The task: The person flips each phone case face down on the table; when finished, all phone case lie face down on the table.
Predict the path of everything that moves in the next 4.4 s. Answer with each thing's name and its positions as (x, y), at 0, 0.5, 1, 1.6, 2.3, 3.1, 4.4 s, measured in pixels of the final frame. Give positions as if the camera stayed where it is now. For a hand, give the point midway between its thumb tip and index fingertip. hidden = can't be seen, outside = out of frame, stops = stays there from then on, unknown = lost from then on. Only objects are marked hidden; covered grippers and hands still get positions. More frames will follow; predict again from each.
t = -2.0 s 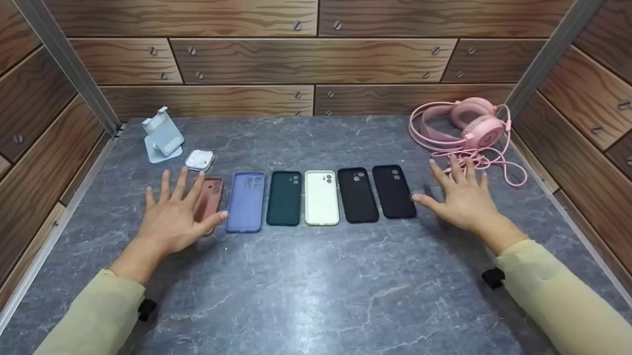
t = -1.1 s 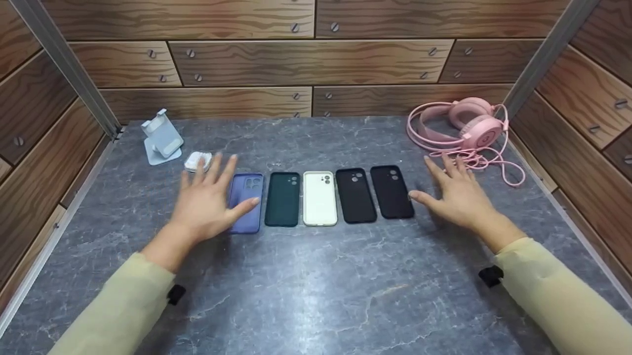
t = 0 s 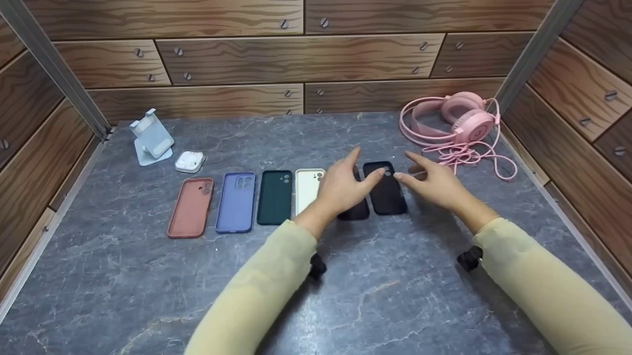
left hand: (377, 163) (382, 174) (382, 180) (381, 185) (378, 185) (379, 185) (384, 182)
right hand: (407, 169) (404, 176) (401, 183) stops

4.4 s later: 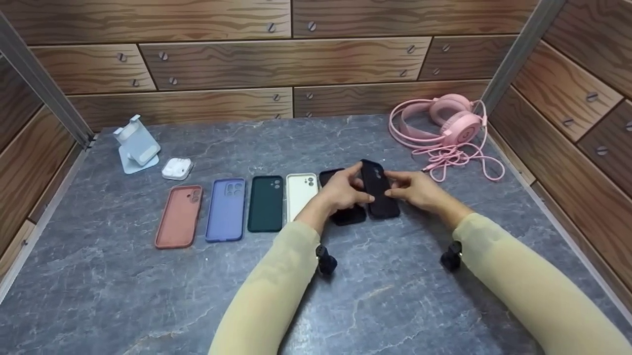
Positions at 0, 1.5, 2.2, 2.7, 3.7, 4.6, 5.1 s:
left hand: (376, 185) (386, 184) (390, 187) (393, 189) (388, 187) (379, 182) (379, 185)
right hand: (392, 187) (387, 176) (388, 176) (389, 177) (399, 172) stops

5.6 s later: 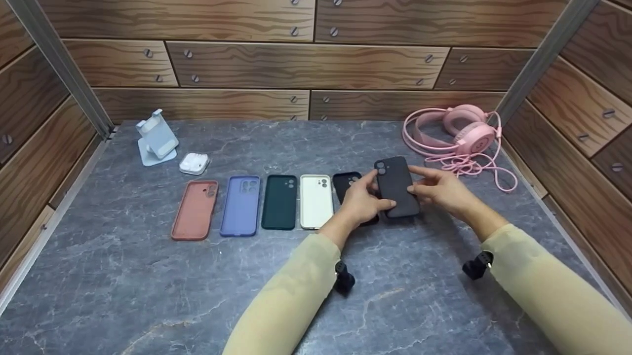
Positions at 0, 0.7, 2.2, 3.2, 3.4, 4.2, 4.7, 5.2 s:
left hand: (392, 190) (391, 194) (391, 198) (393, 196) (390, 190) (353, 189) (351, 196) (352, 198)
right hand: (414, 184) (413, 188) (412, 192) (415, 193) (417, 191) (383, 190) (376, 194) (373, 197)

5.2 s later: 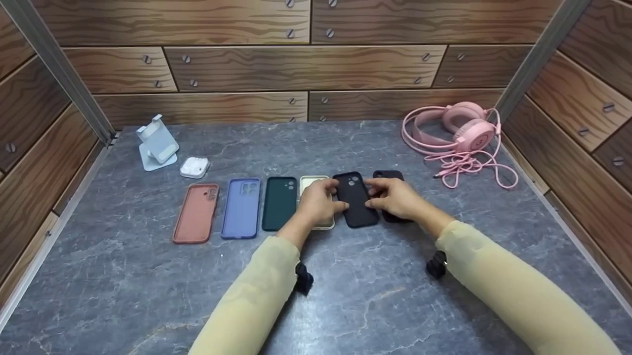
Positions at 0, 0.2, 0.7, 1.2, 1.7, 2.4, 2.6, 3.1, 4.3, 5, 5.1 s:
left hand: (352, 198) (353, 199) (355, 201) (355, 201) (355, 202) (357, 198) (363, 188) (365, 185) (361, 183) (356, 182) (355, 182)
right hand: (373, 197) (373, 197) (372, 198) (372, 197) (375, 193) (377, 191) (378, 190) (376, 187) (364, 188) (359, 190) (359, 190)

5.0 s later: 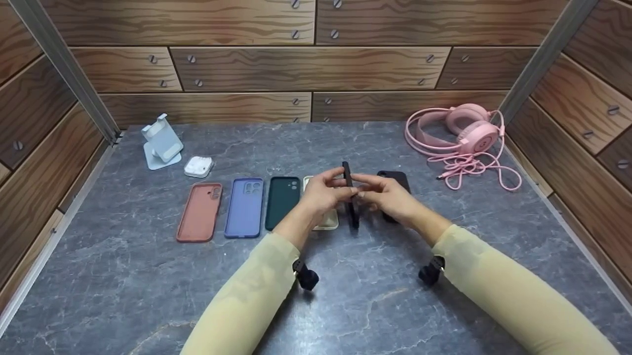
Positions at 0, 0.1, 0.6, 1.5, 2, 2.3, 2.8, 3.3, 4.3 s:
left hand: (359, 183) (358, 183) (348, 184) (342, 190) (343, 185) (348, 183) (353, 185) (353, 188) (354, 192)
right hand: (362, 190) (362, 191) (366, 193) (363, 197) (366, 191) (371, 189) (376, 189) (377, 191) (376, 194)

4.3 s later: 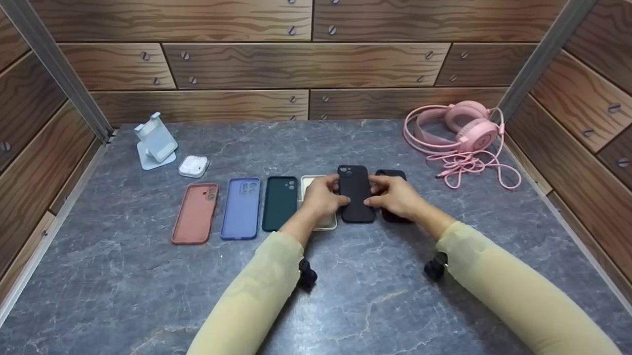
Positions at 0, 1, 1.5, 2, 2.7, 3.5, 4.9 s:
left hand: (352, 192) (353, 193) (344, 184) (314, 189) (315, 198) (318, 202) (319, 203)
right hand: (375, 193) (375, 194) (376, 189) (350, 190) (340, 199) (339, 200) (342, 194)

